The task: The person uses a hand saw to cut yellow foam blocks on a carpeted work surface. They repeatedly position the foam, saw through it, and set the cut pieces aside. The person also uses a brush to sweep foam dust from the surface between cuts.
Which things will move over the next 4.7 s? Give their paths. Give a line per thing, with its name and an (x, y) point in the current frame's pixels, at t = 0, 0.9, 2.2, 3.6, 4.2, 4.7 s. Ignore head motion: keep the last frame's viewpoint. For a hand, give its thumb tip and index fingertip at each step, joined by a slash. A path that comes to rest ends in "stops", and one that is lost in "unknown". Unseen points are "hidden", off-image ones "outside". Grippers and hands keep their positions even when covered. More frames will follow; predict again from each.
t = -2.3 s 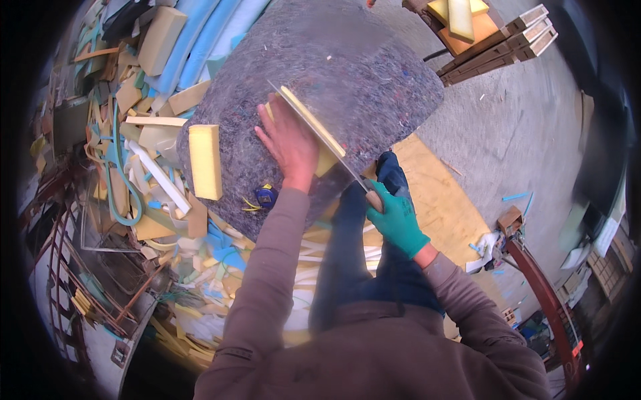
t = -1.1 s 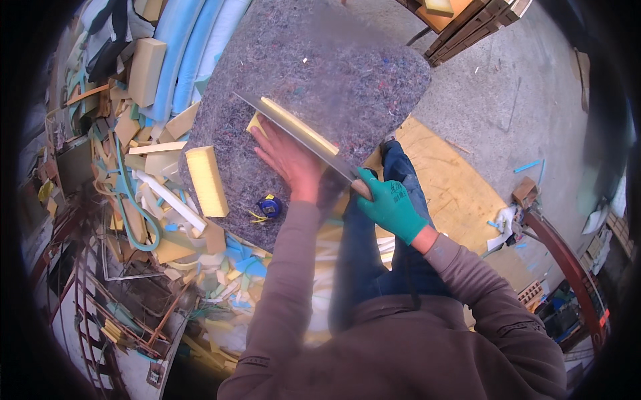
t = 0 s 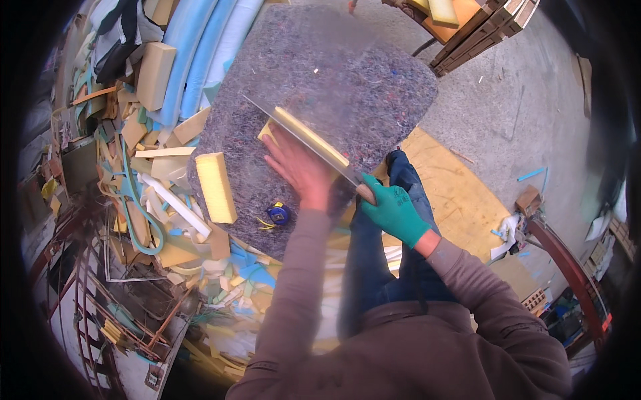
large wide-bladed knife with wooden handle: (309, 147) (338, 168) (360, 82) (342, 83) stops
yellow foam block: (298, 150) (293, 148) (307, 144) outside stops
thin yellow foam strip: (312, 136) (312, 136) (312, 136) (321, 169) (234, 55) (248, 14)
left hand: (340, 149)/(279, 123) (307, 140)/(276, 122) (310, 146)/(260, 132) (330, 159)/(318, 163) (232, 59)/(213, 61) (227, 186)/(201, 182)
right hand: (362, 204)/(360, 175) (387, 225)/(386, 201) (402, 153)/(406, 124) outside outside (395, 156)/(395, 120)

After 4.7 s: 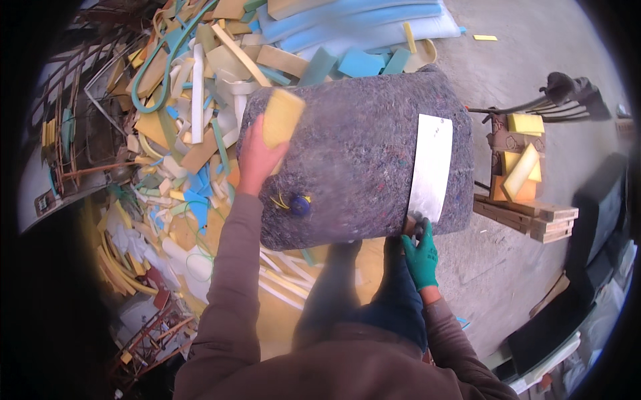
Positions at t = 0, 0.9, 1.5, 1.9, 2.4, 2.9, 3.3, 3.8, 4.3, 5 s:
large wide-bladed knife with wooden handle: (430, 175) (437, 177) (443, 178) (466, 191) (433, 186) (434, 174) (419, 208) (395, 213) (382, 210) (385, 209)
blue and yellow tape measure: (299, 206) (299, 206) (328, 200) (337, 225) (384, 258) (321, 217) (327, 184) stops
yellow foam block: (279, 125) (366, 182) stops
left hand: (284, 145)/(265, 118) (353, 198)/(328, 172) (338, 196)/(336, 192) (338, 206)/(344, 207) (388, 271)/(385, 239) (338, 216)/(334, 211) (342, 182)/(336, 179) (337, 180)/(337, 175) stops
right hand: (404, 238)/(425, 218) (414, 241)/(436, 223) (432, 238)/(439, 227) (447, 256)/(449, 242) (396, 254)/(395, 244) (407, 242)/(410, 230) (405, 272)/(410, 258) (384, 274)/(393, 260) (372, 267)/(385, 251) (375, 266)/(386, 252)

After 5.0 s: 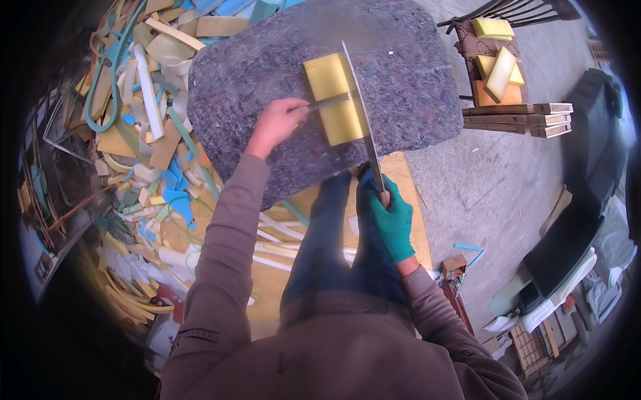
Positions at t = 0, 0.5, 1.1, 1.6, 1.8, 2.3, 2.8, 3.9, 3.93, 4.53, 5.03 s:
large wide-bladed knife with wooden handle: (364, 120) (347, 119) (343, 118) (347, 117) (347, 117) (343, 118) (339, 119) (342, 119) (342, 119) (337, 94) (334, 92)
blue and yellow tape measure: (288, 116) (284, 114) (284, 114) (286, 114) (287, 114) (267, 116) (253, 127) stops
left hand: (305, 109)/(305, 104) (297, 108)/(296, 103) (297, 109)/(295, 104) (299, 109)/(298, 104) (300, 109)/(299, 104) (273, 108)/(272, 104) (266, 119)/(255, 103) (343, 116)/(336, 76) (342, 116)/(335, 77) (348, 124)/(336, 75) (347, 120)/(334, 73)
right hand: (371, 196)/(379, 178) (363, 189)/(373, 171) (361, 188)/(370, 171) (362, 190)/(371, 170) (362, 191)/(372, 168) (361, 189)/(369, 171) (357, 192)/(367, 170) (358, 191)/(368, 171) (358, 191)/(368, 171) (353, 170)/(365, 150) (351, 167)/(362, 148)

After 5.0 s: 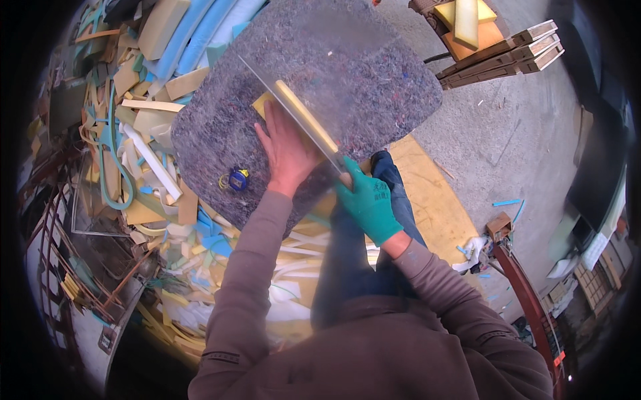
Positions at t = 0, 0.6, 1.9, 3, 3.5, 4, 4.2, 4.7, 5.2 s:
large wide-bladed knife with wooden handle: (294, 117) (300, 120) (334, 137) (318, 110) (314, 108) (296, 91) (302, 100) (338, 145) (335, 137)
yellow foam block: (291, 127) (292, 125) (294, 122) stops
left hand: (319, 137)/(286, 99) (331, 147)/(285, 100) (325, 148)/(290, 101) (321, 140)/(294, 100) (305, 116)/(283, 89) (304, 116)/(283, 88) stops
right hand: (338, 182)/(344, 159) (341, 184)/(346, 162) (368, 205)/(370, 185) (351, 183)/(357, 160) (349, 181)/(354, 160) (334, 159)/(337, 142) (342, 169)/(344, 151) (372, 210)/(372, 189) (371, 209)/(372, 187)

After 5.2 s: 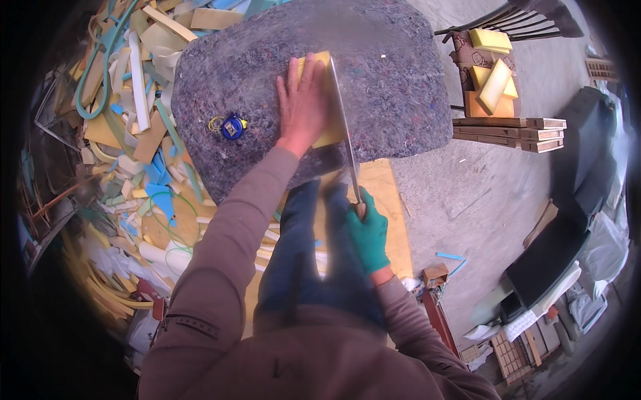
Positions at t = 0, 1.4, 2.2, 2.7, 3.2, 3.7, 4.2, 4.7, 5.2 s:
large wide-bladed knife with wooden handle: (345, 130) (330, 67) (350, 149) (337, 79) (338, 121) (324, 80) (348, 173) (405, 84) (394, 69)
left hand: (324, 93)/(321, 61) (326, 94)/(323, 64) (324, 95)/(320, 62) (325, 96)/(321, 62) (323, 93)/(316, 62) (325, 94)/(314, 62) (319, 97)/(314, 65) (326, 101)/(301, 60) (303, 103)/(282, 74)
right hand: (350, 210)/(358, 190) (339, 136)/(344, 120) (350, 224)/(358, 203) (345, 156)/(349, 143) (343, 197)/(353, 178) (330, 153)/(337, 139) (350, 242)/(357, 227) (392, 151)/(412, 130) (338, 123)/(349, 121)

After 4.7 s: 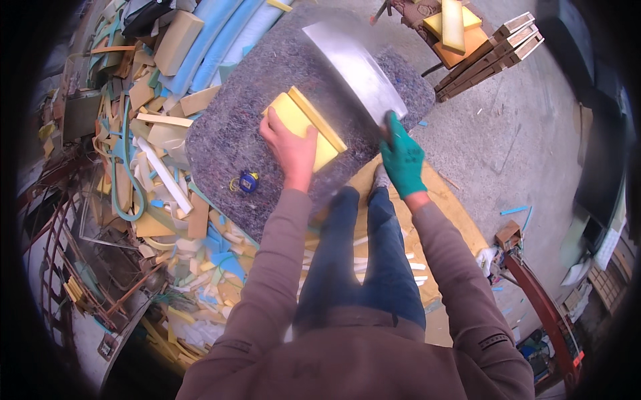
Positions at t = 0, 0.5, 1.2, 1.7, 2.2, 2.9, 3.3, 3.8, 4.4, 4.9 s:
large wide-bladed knife with wooden handle: (361, 77) (345, 69) (345, 69) (345, 69) (345, 69) (345, 69) (345, 69) (345, 69) (360, 69) (370, 64)
blue and yellow tape measure: (248, 182) (248, 182) (248, 182) (248, 182) (248, 182) (248, 182) (248, 182) (248, 182) (252, 179) (270, 224)
yellow foam block: (301, 130) (289, 138) (297, 90) (442, 7) outside stops
thin yellow foam strip: (319, 118) (315, 111) outside outside outside outside outside hidden hidden hidden
long pale yellow foam slab with orange edges: (453, 24) (453, 24) (453, 24) (453, 24) (453, 24) (457, 31) (416, 27) (319, 124) (302, 147) (302, 147)
left hand: (309, 127)/(270, 107) (290, 139)/(266, 123) (300, 101)/(264, 86) (303, 102)/(292, 110) (307, 111)/(293, 118) (311, 103)/(297, 111) (317, 102)/(312, 100) (294, 162)/(290, 142) (262, 178)/(245, 174) (260, 205)/(271, 209)
right hand: (387, 139)/(391, 112) (331, 139)/(340, 132) (326, 68)/(334, 49) (437, 15)/(435, 18) outside (440, 32)/(455, 17) (430, 17)/(412, 14) (356, 118)/(356, 103) (386, 139)/(388, 109) (404, 129)/(407, 102)

